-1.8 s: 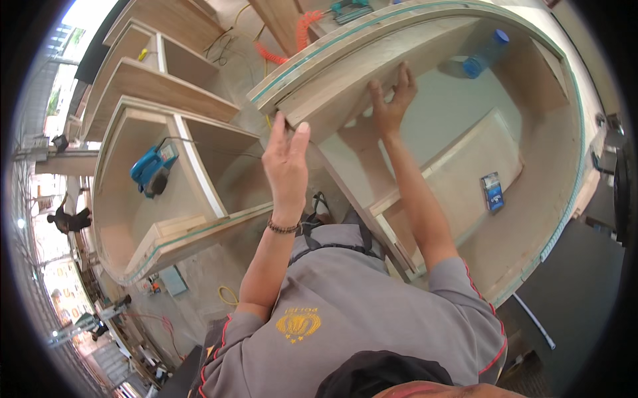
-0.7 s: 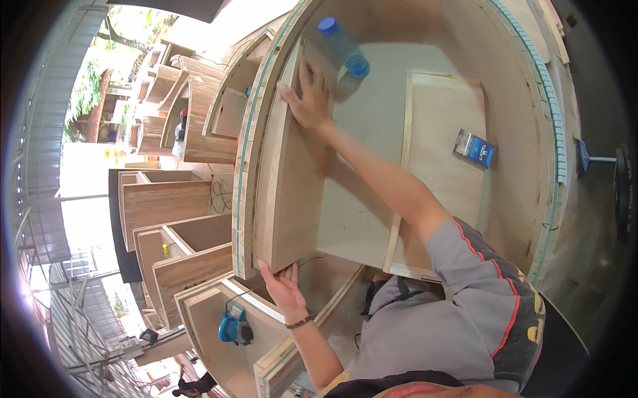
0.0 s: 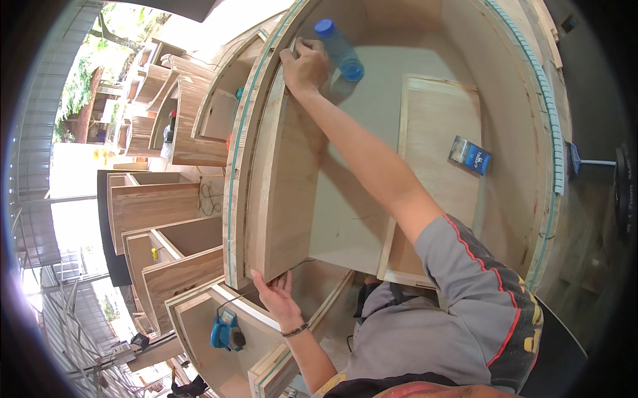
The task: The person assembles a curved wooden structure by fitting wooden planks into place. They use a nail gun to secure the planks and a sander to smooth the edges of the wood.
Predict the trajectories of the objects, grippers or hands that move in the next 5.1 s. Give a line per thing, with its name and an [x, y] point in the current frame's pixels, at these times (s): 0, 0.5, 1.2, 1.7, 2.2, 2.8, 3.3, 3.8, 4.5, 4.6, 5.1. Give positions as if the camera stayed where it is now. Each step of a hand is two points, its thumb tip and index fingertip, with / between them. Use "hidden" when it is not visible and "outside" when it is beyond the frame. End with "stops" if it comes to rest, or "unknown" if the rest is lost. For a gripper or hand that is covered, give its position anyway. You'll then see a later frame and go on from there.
curved plywood panel with thick edge: [284, 174] [286, 175] [285, 192] [308, 160] [299, 171] [303, 167] [317, 168] [325, 167] [311, 167] [309, 166] [306, 165]
left hand: [251, 274]/[260, 263] [252, 275]/[258, 265] [258, 273]/[272, 257] [281, 271]/[243, 279] [287, 255]/[237, 262] [297, 250]/[246, 261] [302, 250]/[247, 260] [303, 251]/[248, 261] [300, 248]/[248, 257] [300, 248]/[249, 256] [299, 243]/[249, 254]
right hand: [285, 52]/[294, 43] [287, 52]/[294, 43] [292, 43]/[300, 34] [293, 37]/[304, 33] [300, 33]/[312, 28] [304, 30]/[312, 29] [310, 26]/[318, 25] [316, 22]/[325, 20] [307, 28]/[317, 23] stops

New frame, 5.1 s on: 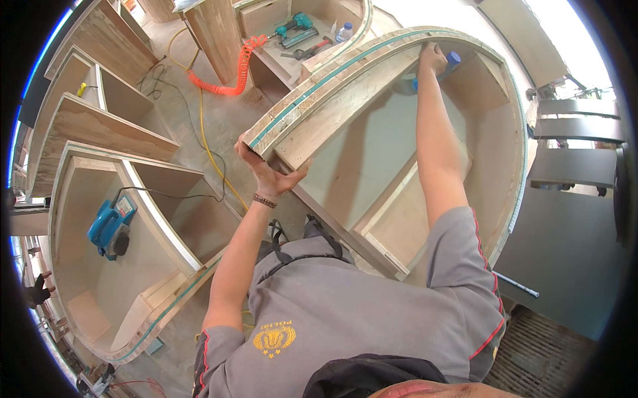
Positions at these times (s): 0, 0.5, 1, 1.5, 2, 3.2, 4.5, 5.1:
curved plywood panel with thick edge: [341, 107] [339, 106] [339, 115] [325, 130] [322, 131] [327, 128] stops
small flat grey shim: hidden hidden [307, 172] [309, 176] [306, 180] [298, 178] [296, 188] [292, 189]
left hand: [305, 161]/[249, 136] [306, 154]/[245, 129] [311, 160]/[239, 126] [280, 195]/[268, 180] [296, 190]/[289, 170] [279, 210]/[275, 197] [294, 196]/[292, 174] [249, 227]/[248, 219]
right hand: [428, 42]/[432, 44] [410, 61]/[400, 60] [322, 151]/[335, 136] [302, 182]/[319, 154] [304, 186]/[308, 165] [292, 179]/[302, 171] [298, 178]/[308, 171] [301, 198]/[305, 192]

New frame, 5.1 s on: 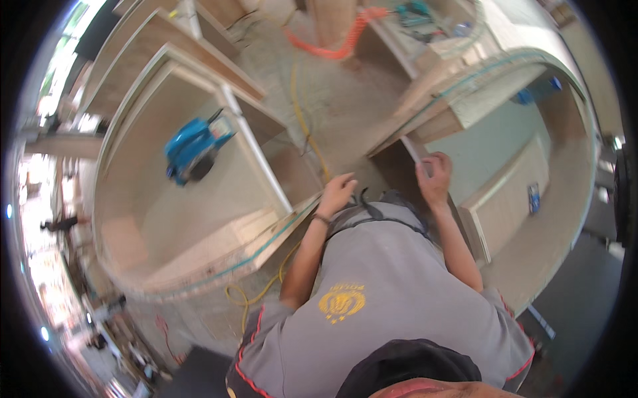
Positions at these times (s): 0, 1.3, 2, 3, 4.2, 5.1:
teal pneumatic nail gun: [414, 20] [414, 20] [417, 26] [413, 7] [448, 3] [425, 12]
orange coiled air hose: [344, 52] [344, 52] [329, 38] [308, 37] [321, 47] [307, 51]
small flat grey shim: [414, 154] [472, 69] hidden hidden hidden hidden
left hand: [354, 182]/[352, 174] [352, 66]/[351, 65] [404, 25]/[398, 21] [385, 12]/[394, 4] outside outside
right hand: [420, 165]/[426, 161] [458, 62]/[463, 56] [456, 59]/[466, 54] [404, 3]/[421, 7] [449, 9]/[445, 10] [428, 10]/[426, 14]

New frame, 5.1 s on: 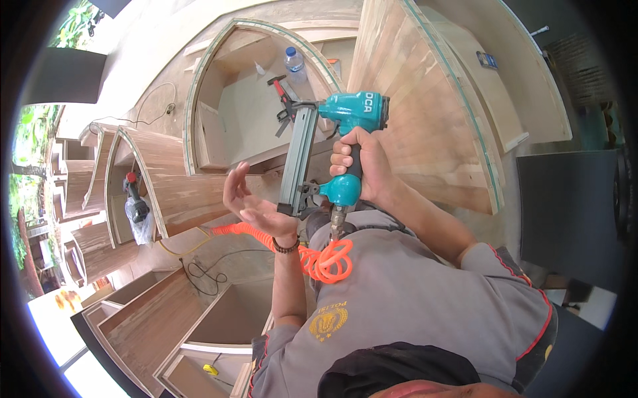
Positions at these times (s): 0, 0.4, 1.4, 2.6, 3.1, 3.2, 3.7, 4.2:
teal pneumatic nail gun: [337, 137] [427, 131] [605, 251] [564, 112] [519, 101] [517, 101] [515, 103] [510, 106]
orange coiled air hose: [314, 261] [341, 263] [380, 261] [482, 226] [493, 179] [491, 175] [484, 173] [495, 164]
left hand: [242, 212]/[233, 172] [235, 234]/[226, 181] [268, 226]/[255, 226] [420, 203]/[420, 203] [402, 221]/[392, 228] [400, 227]/[395, 233] [399, 227]/[405, 224] [404, 209]/[402, 209]
right hand: [342, 136]/[350, 142] [360, 138]/[367, 149] [607, 277]/[617, 239] [546, 95]/[548, 103] [503, 87]/[506, 93] [501, 87]/[504, 93] [500, 90]/[498, 95] [496, 77]/[493, 68]

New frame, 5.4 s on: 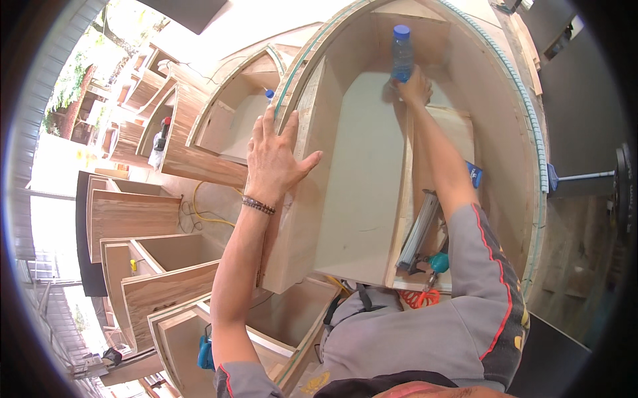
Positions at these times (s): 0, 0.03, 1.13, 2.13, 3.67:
curved plywood panel with thick edge: [304, 189] [304, 189] [310, 177] [309, 176] [308, 195]
left hand: [313, 155]/[293, 115] [313, 156]/[293, 116] [305, 156]/[293, 116] [312, 127]/[303, 91] [323, 87]/[316, 77]
right hand: [397, 81]/[415, 71] [398, 82]/[417, 73] [317, 71]/[328, 63] [319, 68]/[330, 60] [328, 66]/[333, 56]

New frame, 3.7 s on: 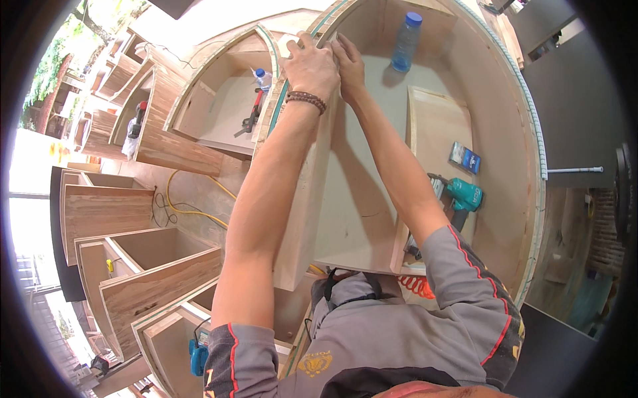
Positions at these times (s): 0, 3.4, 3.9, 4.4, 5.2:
curved plywood panel with thick edge: [312, 179] hidden [320, 221] [304, 206] hidden
small flat grey shim: [333, 41] [325, 260] [329, 259] hidden hidden
right hand: [334, 43]/[336, 35] [318, 259]/[321, 249] [315, 267]/[321, 240] [306, 255]/[318, 213] [344, 260]/[358, 233]

